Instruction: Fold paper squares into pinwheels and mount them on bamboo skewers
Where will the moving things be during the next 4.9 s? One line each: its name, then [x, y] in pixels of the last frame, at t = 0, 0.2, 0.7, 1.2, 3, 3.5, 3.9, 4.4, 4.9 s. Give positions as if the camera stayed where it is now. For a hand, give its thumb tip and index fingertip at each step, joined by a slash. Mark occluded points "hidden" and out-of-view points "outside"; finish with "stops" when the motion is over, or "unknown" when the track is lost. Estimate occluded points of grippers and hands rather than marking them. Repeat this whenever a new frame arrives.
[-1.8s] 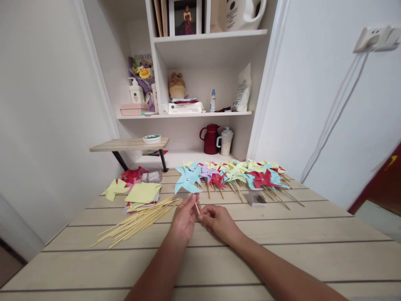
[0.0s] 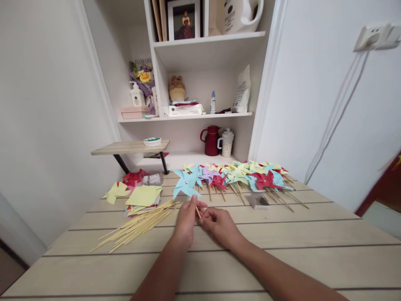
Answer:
light blue paper pinwheel on a skewer: [187, 182] [185, 184] [197, 171] [222, 155] [202, 176] stops
left hand: [198, 195]/[205, 206] [197, 194]/[204, 204] [196, 193]/[195, 193] [207, 202]/[207, 207] [213, 220]/[215, 226] stops
right hand: [202, 221]/[207, 225] [201, 220]/[206, 225] [208, 208]/[211, 214] [232, 194]/[235, 199] unknown

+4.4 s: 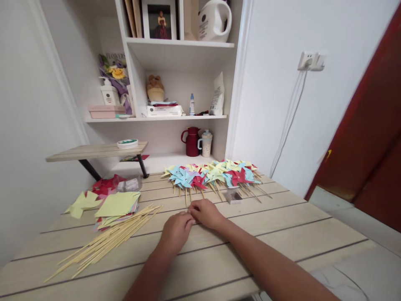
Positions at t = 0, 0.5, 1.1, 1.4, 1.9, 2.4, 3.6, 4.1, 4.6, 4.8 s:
light blue paper pinwheel on a skewer: [182, 177] [182, 177] [182, 177] [182, 177] [182, 177] [182, 177] [181, 177] [198, 168] [204, 174] [203, 176]
left hand: [192, 221]/[196, 226] [192, 221]/[195, 226] [190, 220]/[193, 226] [189, 220]/[193, 225] [192, 222]/[195, 226] [182, 214]/[184, 220] stops

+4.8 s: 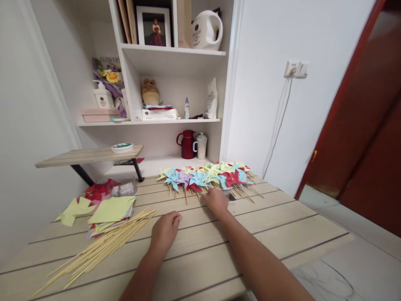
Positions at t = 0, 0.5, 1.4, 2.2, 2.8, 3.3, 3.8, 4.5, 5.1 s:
left hand: [178, 217]/[181, 223] [178, 218]/[181, 223] [179, 218]/[182, 222] [179, 218]/[183, 222] [180, 229]/[184, 233] [102, 204]/[111, 199] [118, 217]/[121, 209] [118, 226]/[120, 209] [116, 223]/[119, 209]
right hand: [204, 196]/[207, 198] [211, 191]/[210, 198] [202, 205]/[202, 207] [209, 208]/[206, 211] [186, 229]/[184, 233] [184, 233]/[184, 239] stops

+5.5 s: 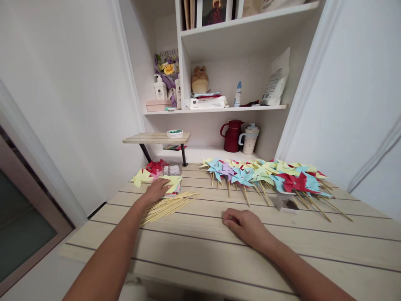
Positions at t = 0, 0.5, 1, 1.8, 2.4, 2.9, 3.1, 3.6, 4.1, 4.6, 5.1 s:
yellow paper square: [170, 183] [170, 183] [168, 183] [168, 183] [168, 184] [166, 181] [158, 169] [223, 186] [240, 200] [229, 193] [242, 182]
left hand: [170, 187]/[171, 184] [168, 183]/[166, 187] [168, 182]/[166, 185] [164, 189]/[164, 182] [164, 186]/[162, 188] [161, 174]/[158, 176] [150, 166]/[149, 166] [206, 179]/[207, 177] [218, 184]/[226, 187] [222, 189]/[223, 188] [213, 181]/[218, 184]
right hand: [228, 221]/[227, 226] [228, 221]/[227, 226] [227, 221]/[227, 226] [228, 221]/[227, 226] [228, 222]/[227, 226] [228, 221]/[227, 226] [227, 219]/[223, 218] [236, 199]/[238, 182] [241, 191]/[234, 199] [230, 189]/[226, 191] [242, 182]/[243, 179]

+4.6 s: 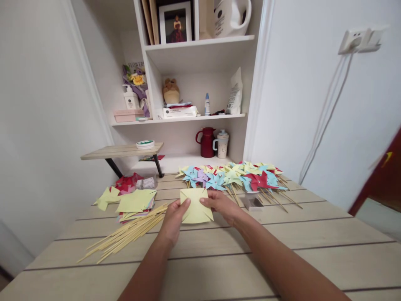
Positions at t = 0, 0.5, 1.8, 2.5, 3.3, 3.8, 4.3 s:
yellow paper square: [195, 206] [205, 192] [198, 197] [205, 197] [195, 200] stops
left hand: [193, 201]/[196, 198] [185, 193]/[191, 195] [191, 195]/[197, 195] [190, 194]/[199, 196] [190, 195]/[194, 194] [190, 195]/[195, 192] [188, 193]/[197, 191]
right hand: [199, 200]/[197, 202] [211, 190]/[212, 187] [208, 194]/[209, 186] [215, 191]/[211, 184] [202, 209]/[194, 202] [202, 214]/[195, 209] [200, 207]/[199, 206]

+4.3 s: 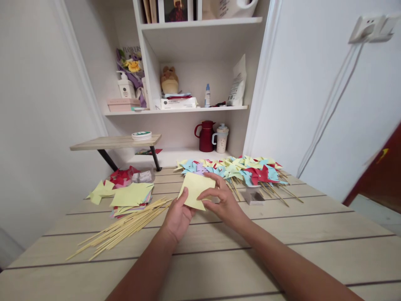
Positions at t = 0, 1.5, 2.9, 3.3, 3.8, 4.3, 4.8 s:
left hand: [187, 186]/[197, 184] [204, 198]/[202, 194] [202, 194]/[208, 199] [203, 195]/[208, 200] [204, 195]/[208, 203] [202, 195]/[204, 197] [203, 195]/[203, 190]
right hand: [201, 201]/[199, 200] [206, 191]/[207, 179] [207, 188]/[206, 190] [208, 185]/[207, 193] [206, 191]/[207, 193] [205, 190]/[204, 191] [206, 190]/[203, 189]

